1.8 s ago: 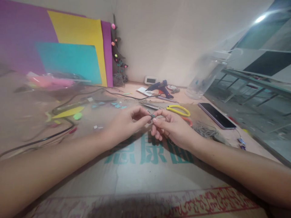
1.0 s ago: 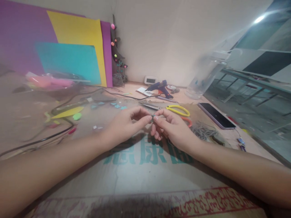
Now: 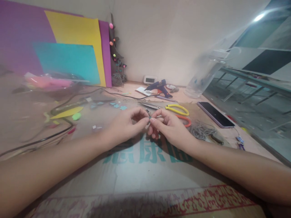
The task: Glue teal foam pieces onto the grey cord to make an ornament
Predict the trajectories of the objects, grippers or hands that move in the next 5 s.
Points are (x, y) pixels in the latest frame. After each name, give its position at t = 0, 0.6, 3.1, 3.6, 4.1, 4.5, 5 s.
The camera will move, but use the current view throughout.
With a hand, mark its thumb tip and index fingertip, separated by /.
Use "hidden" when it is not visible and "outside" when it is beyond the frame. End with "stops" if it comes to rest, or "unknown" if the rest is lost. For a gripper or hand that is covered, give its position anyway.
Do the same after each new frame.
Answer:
teal foam ornament piece: (149, 120) (150, 117) (152, 113) (152, 113) (158, 109) (151, 115) (144, 112)
grey cord: (202, 130) (202, 131) (211, 130) (213, 130) (218, 130) (210, 131) (208, 130)
left hand: (149, 120)/(147, 123) (143, 107)/(144, 118) unknown
right hand: (149, 119)/(153, 120) (152, 115)/(154, 118) (155, 112)/(155, 115) (155, 113)/(155, 116) (161, 109)/(160, 113) (155, 115)/(154, 117) (158, 111)/(161, 110)

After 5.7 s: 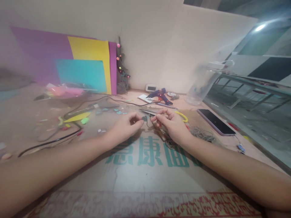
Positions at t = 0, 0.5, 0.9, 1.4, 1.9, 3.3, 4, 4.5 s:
left hand: (143, 122)/(140, 125) (142, 122)/(141, 125) (143, 123)/(141, 126) (143, 123)/(141, 126) (144, 123)/(141, 126) (145, 124)/(143, 128) (145, 124)/(145, 126) (146, 126)/(146, 127)
right hand: (157, 115)/(159, 116) (156, 116)/(157, 116) (155, 117)/(157, 117) (156, 119)/(157, 119) (155, 118)/(157, 119) (151, 124)/(150, 125) stops

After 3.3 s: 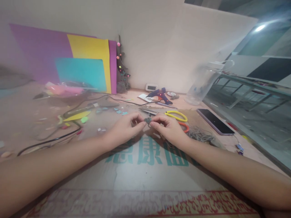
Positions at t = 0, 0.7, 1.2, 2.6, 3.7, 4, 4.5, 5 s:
left hand: (145, 123)/(143, 127) (145, 123)/(145, 125) (146, 125)/(146, 126) (147, 125)/(146, 127) (143, 114)/(144, 120) (145, 117)/(142, 124) (148, 122)/(145, 127) (148, 122)/(145, 129)

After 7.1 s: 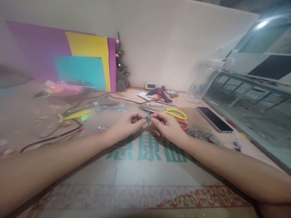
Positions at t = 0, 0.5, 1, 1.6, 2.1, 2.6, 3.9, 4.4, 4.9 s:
grey cord: (199, 133) (200, 133) (200, 133) (200, 133) (199, 132) (199, 132) (185, 139) (185, 138) (173, 140)
blue hot glue gun: (158, 92) (158, 92) (158, 92) (158, 92) (158, 92) (158, 92) (160, 89) (176, 98) (174, 117)
right hand: (151, 119)/(150, 121) (151, 120)/(151, 122) (155, 118)/(154, 112) (157, 120)/(155, 118) (151, 120)/(149, 120) (152, 119)/(150, 121) (160, 96)/(162, 94) (165, 104)/(165, 105) (164, 122)/(165, 125)

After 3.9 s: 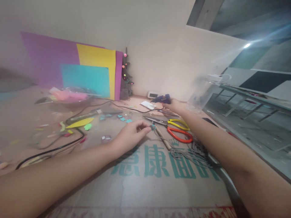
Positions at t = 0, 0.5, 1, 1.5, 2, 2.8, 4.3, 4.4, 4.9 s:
teal foam ornament piece: (153, 127) (153, 126) (151, 125) (151, 125) (152, 125) (152, 126) (149, 121) (149, 122) (151, 124)
grey cord: (193, 153) (193, 153) (180, 154) (181, 155) (181, 155) (181, 155) (196, 152) (198, 151) (196, 154)
blue hot glue gun: (162, 99) (181, 110) (180, 130) (179, 131) (178, 132) (178, 132) (193, 113) (194, 108) (166, 98)
left hand: (151, 129)/(149, 133) (150, 128)/(149, 132) (148, 127)/(147, 130) (149, 127)/(147, 130) (149, 127)/(148, 130) (149, 128)/(148, 130) (147, 122)/(144, 126) (148, 123)/(145, 126) (148, 125)/(146, 129)
right hand: (162, 105)/(164, 104) (171, 116)/(170, 116) (171, 134)/(171, 136) (170, 135)/(174, 134) (169, 136)/(174, 137) (169, 136)/(172, 136) (188, 115)/(178, 122) (190, 111)/(181, 115) (163, 101)/(165, 101)

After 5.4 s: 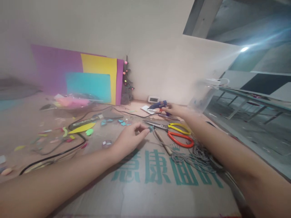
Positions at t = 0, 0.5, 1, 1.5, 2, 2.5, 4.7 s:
teal foam ornament piece: (151, 128) (151, 127) (151, 128) (151, 128) (144, 121) (146, 121) (148, 126)
grey cord: (194, 157) (190, 160) (206, 149) (206, 148) (202, 153) (196, 152) (197, 147)
left hand: (148, 130)/(147, 133) (148, 129)/(147, 132) (148, 130)/(146, 134) (148, 130)/(147, 133) (143, 122)/(140, 125) (144, 123)/(142, 125) (147, 128)/(144, 130)
right hand: (162, 109)/(164, 110) (156, 139)/(156, 128) (158, 143)/(156, 134) (158, 141)/(156, 131) (180, 137)/(175, 136) (190, 123)/(194, 128) (210, 137)/(213, 143)

